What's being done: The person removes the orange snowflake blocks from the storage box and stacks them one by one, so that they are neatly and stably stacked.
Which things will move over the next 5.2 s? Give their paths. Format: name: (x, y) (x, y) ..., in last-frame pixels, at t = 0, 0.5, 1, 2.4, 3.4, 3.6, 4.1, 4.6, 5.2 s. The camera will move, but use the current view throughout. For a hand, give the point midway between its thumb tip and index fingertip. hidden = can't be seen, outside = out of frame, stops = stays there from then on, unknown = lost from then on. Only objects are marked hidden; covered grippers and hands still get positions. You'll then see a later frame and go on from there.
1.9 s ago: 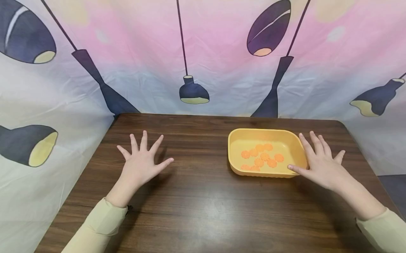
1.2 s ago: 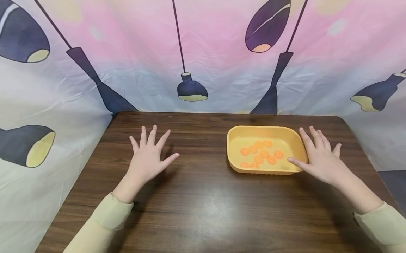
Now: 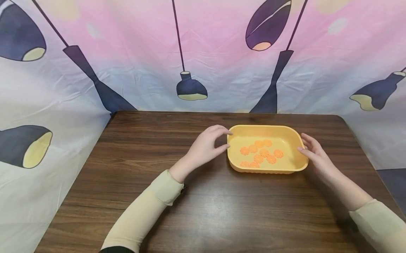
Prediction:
orange snowflake block: (245, 164) (245, 164) (245, 164) (247, 163) (245, 151) (238, 146) (216, 147) (208, 152) (208, 153)
left hand: (226, 139) (241, 148) (244, 155) (240, 164) (241, 148) (233, 143) (210, 144) (203, 148) (201, 148)

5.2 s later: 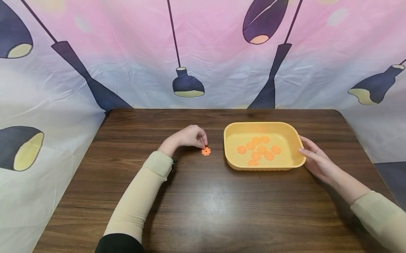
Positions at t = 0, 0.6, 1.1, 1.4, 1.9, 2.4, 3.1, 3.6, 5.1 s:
orange snowflake block: (242, 150) (242, 150) (242, 150) (242, 150) (242, 150) (242, 150) (243, 150) (244, 150) (223, 138)
left hand: (199, 146) (215, 136) (231, 135) (235, 137) (239, 145) (238, 149) (238, 149) (238, 149) (218, 135)

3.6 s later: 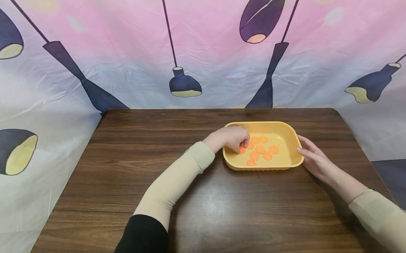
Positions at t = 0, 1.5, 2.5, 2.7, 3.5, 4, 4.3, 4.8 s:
orange snowflake block: (242, 150) (221, 139) (203, 149) stops
left hand: (236, 149) (216, 135) (197, 145) (197, 146) (197, 145) (209, 134) (223, 135) (240, 144)

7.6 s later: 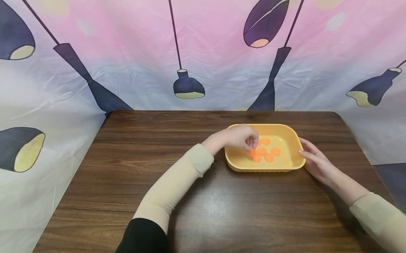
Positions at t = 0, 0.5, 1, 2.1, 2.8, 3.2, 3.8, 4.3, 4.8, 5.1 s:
orange snowflake block: (252, 153) (239, 142) (215, 145) (206, 152) stops
left hand: (247, 149) (233, 140) (208, 142) (199, 149) (200, 145) (212, 136) (237, 137) (248, 145) (252, 152) (253, 155)

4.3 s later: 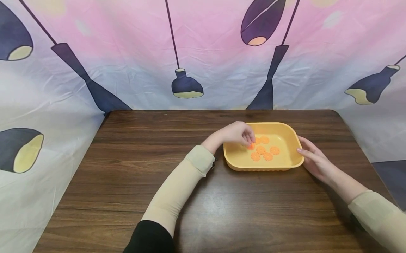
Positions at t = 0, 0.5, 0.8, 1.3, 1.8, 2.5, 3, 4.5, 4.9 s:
orange snowflake block: (256, 157) (256, 157) (256, 157) (256, 158) (256, 157) (252, 146) (238, 139) (205, 150) (205, 150)
left hand: (247, 144) (251, 151) (252, 154) (252, 158) (251, 157) (246, 144) (233, 136) (198, 147) (198, 148)

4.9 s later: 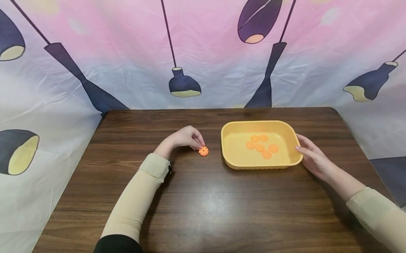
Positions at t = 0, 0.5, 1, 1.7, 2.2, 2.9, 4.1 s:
left hand: (197, 147) (197, 146) (206, 134) (237, 132) (247, 139) (247, 145) (247, 146)

